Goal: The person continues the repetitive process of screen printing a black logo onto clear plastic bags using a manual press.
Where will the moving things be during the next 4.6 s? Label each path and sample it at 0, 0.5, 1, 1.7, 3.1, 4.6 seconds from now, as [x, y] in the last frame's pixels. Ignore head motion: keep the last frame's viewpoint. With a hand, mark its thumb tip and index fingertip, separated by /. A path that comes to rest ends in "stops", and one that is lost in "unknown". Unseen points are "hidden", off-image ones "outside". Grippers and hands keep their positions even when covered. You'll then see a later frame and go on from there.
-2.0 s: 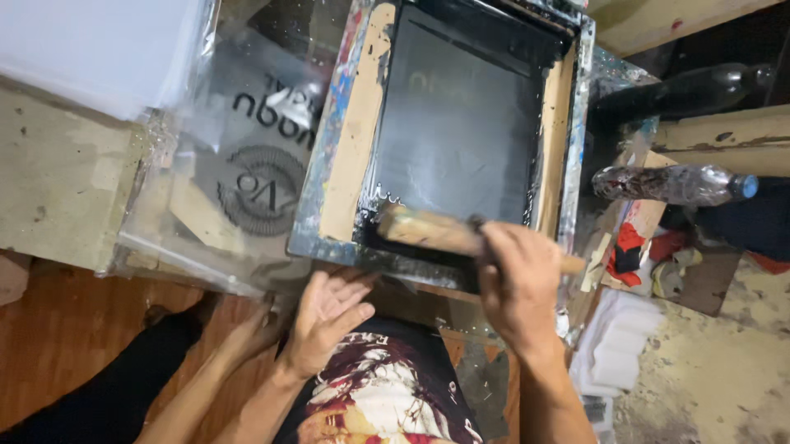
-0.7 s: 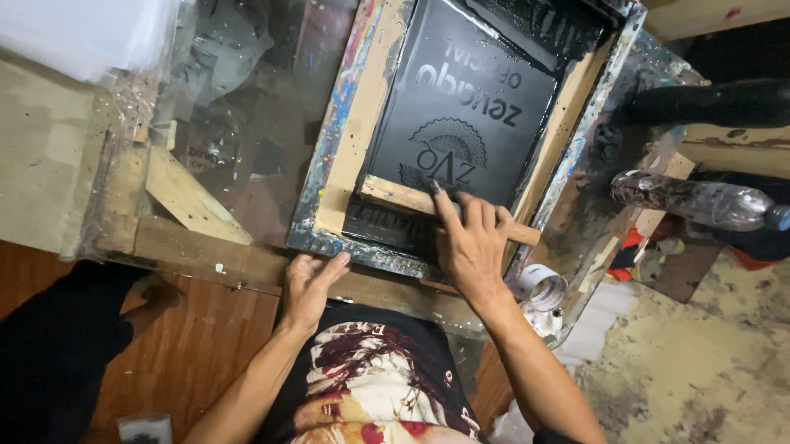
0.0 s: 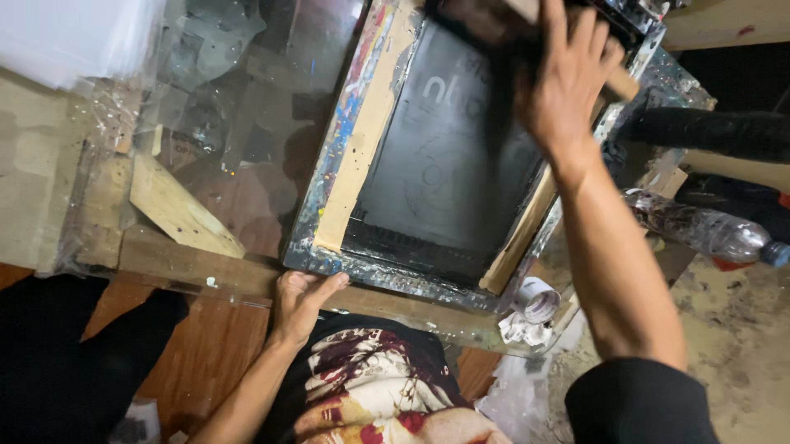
wooden squeegee: [531, 37] [537, 242] hidden hidden outside [452, 246]
paint-stained screen printing frame: [467, 142] [488, 167] [606, 111] hidden [646, 260] [472, 130]
clear plastic bag: hidden hidden [435, 201] [454, 204] [99, 134] hidden
left hand: [347, 284]/[348, 285] [373, 357]/[368, 329] [339, 270]/[301, 221] [356, 259]/[350, 250] outside [343, 274]/[336, 265]
right hand: [517, 70]/outside [550, 270]/[586, 237] outside unknown

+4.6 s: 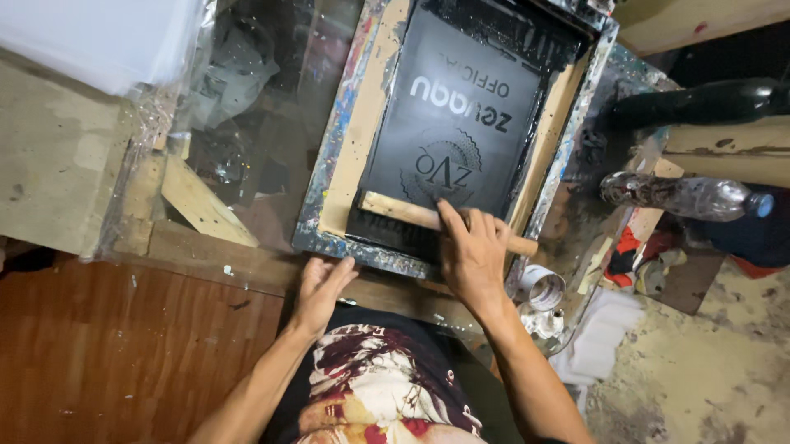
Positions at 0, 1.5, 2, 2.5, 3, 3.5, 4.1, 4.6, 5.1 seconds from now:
wooden squeegee: [447, 226] [613, 211] [675, 195] [751, 177] outside outside outside outside [685, 162]
paint-stained screen printing frame: [459, 130] [514, 93] [539, 56] [557, 30] [576, 96] [572, 94] [659, 44] [625, 47] [577, 87]
clear plastic bag: hidden hidden [429, 183] [440, 188] [268, 157] [117, 152] hidden hidden hidden
clear plastic bag: hidden hidden hidden hidden [454, 239] [450, 230] [437, 198] [408, 231] hidden
left hand: [349, 269]/[343, 264] [418, 328]/[423, 268] [342, 230]/[329, 208] [368, 237]/[365, 222] [121, 207]/[111, 205] [352, 219]/[349, 191] [336, 80]/[358, 53] [357, 158]/[350, 167] [348, 237]/[350, 239]
right hand: [447, 246]/[441, 212] [648, 263]/[687, 225] unknown

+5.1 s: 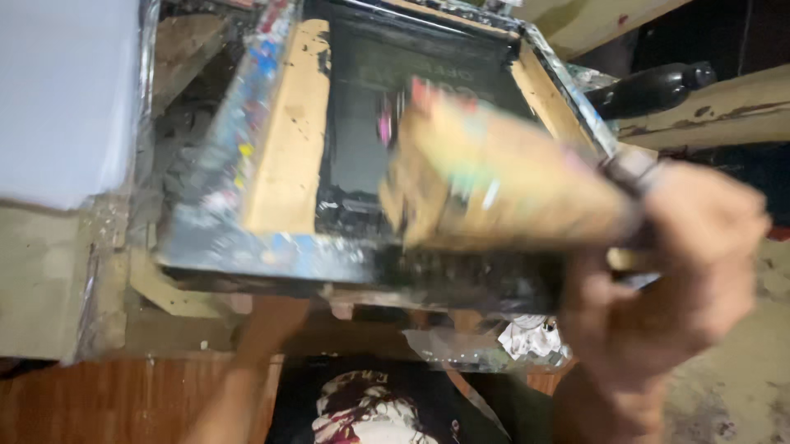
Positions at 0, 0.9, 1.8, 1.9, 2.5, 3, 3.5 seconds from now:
wooden squeegee: [531, 185] [409, 170] [399, 248] [402, 231] [411, 62] [460, 268] hidden
paint-stained screen printing frame: [413, 136] [394, 167] [401, 162] [403, 164] [394, 167] [374, 157] [465, 91]
left hand: [317, 287]/[320, 289] [333, 343]/[305, 351] [329, 320]/[318, 314] [328, 322]/[319, 319] [320, 324]/[326, 322] [334, 405]/[325, 340] [311, 302]/[276, 269]
right hand: [603, 220]/[637, 175] [426, 191]/[407, 151] [403, 276]/[395, 235] [406, 258]/[399, 215] [414, 100]/[409, 38] [493, 298]/[505, 269] [686, 147]/[687, 153]

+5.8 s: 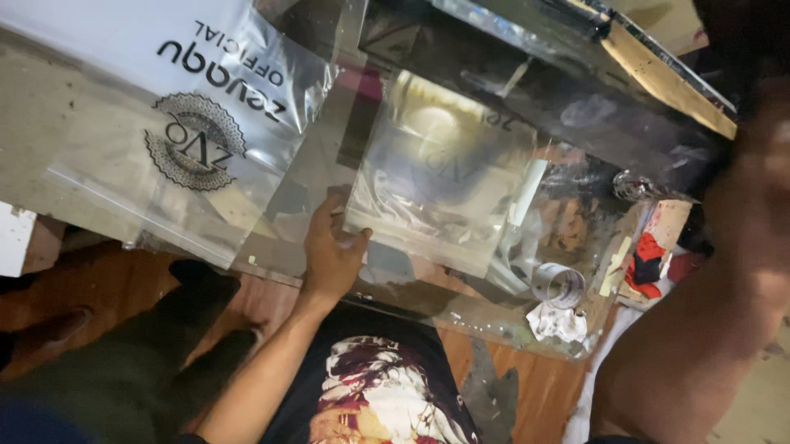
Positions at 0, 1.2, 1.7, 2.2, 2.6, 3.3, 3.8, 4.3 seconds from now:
paint-stained screen printing frame: [555, 37] [566, 43] [554, 51] [544, 53] [543, 58] [539, 64] [537, 69] [520, 92]
clear plastic bag: [442, 173] [434, 197] [433, 204] [431, 207] [432, 209] [430, 213] [428, 216] [422, 250]
left hand: [367, 237]/[341, 204] [361, 215]/[360, 200] [358, 217]/[356, 205] [359, 217]/[356, 205] [361, 215]/[362, 203] [358, 216]/[356, 195] [356, 216]/[349, 193] [377, 243]/[362, 229]
right hand: [770, 102]/[747, 108] [786, 81]/outside [786, 86]/outside [780, 90]/outside [773, 97]/outside [762, 106]/outside [752, 118]/outside [653, 200]/[687, 175]

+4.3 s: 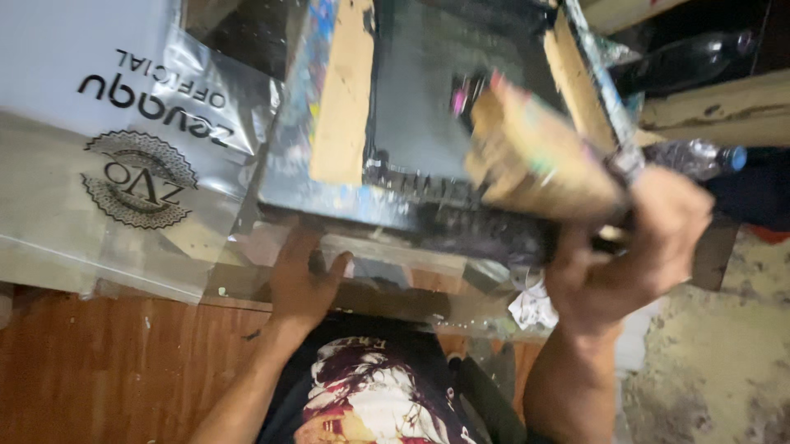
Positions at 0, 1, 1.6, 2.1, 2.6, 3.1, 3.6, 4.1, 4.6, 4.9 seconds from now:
wooden squeegee: [555, 163] [525, 187] [464, 50] [441, 119] [428, 226] [424, 191] [445, 22] [539, 184] hidden hidden
paint-stained screen printing frame: [457, 105] [439, 122] [424, 129] [429, 134] [432, 128] [429, 127] [420, 130] [419, 92] [519, 47] [509, 28]
clear plastic bag: [395, 259] [395, 259] hidden hidden hidden hidden hidden hidden [408, 183] [409, 175]
left hand: [344, 258]/[328, 245] [344, 278]/[317, 241] [341, 293]/[320, 301] [342, 298]/[328, 295] [342, 279]/[332, 273] [340, 282]/[339, 289] [337, 277]/[305, 306] [361, 313]/[345, 240] [336, 248]/[302, 217] [335, 240]/[299, 213]
right hand: [601, 208]/[631, 182] [560, 231]/[586, 213] [474, 88]/[469, 40] [449, 148]/[436, 114] [442, 254]/[426, 216] [430, 220]/[422, 178] [455, 60]/outside [577, 200]/[606, 173] [741, 85]/[727, 84] [739, 55]/[718, 115]

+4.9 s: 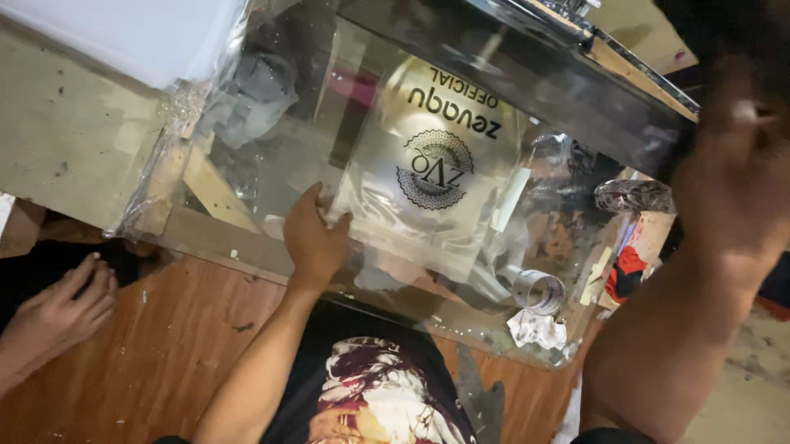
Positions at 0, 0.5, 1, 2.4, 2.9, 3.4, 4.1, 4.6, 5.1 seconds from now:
paint-stained screen printing frame: [543, 37] [558, 55] [562, 52] outside outside outside outside outside [617, 5]
clear plastic bag: [430, 173] [434, 177] [405, 188] hidden hidden hidden hidden hidden hidden
clear plastic bag: hidden hidden [498, 228] [498, 181] [423, 224] [422, 235] [532, 150] [448, 215] [421, 238]
left hand: [351, 221]/[321, 190] [344, 214]/[345, 214] [276, 208]/[255, 192] [475, 59]/[463, 70] [466, 83]/[474, 88] [439, 94]/[448, 92] [463, 20]/[474, 22] [380, 79]/[389, 85] [347, 92]/[332, 95]
right hand: [744, 78]/[722, 132] [729, 56]/[745, 35] [735, 58]/[788, 24] [760, 20]/outside [758, 44]/outside [745, 44]/outside [757, 41]/outside [758, 50]/outside [756, 52]/outside

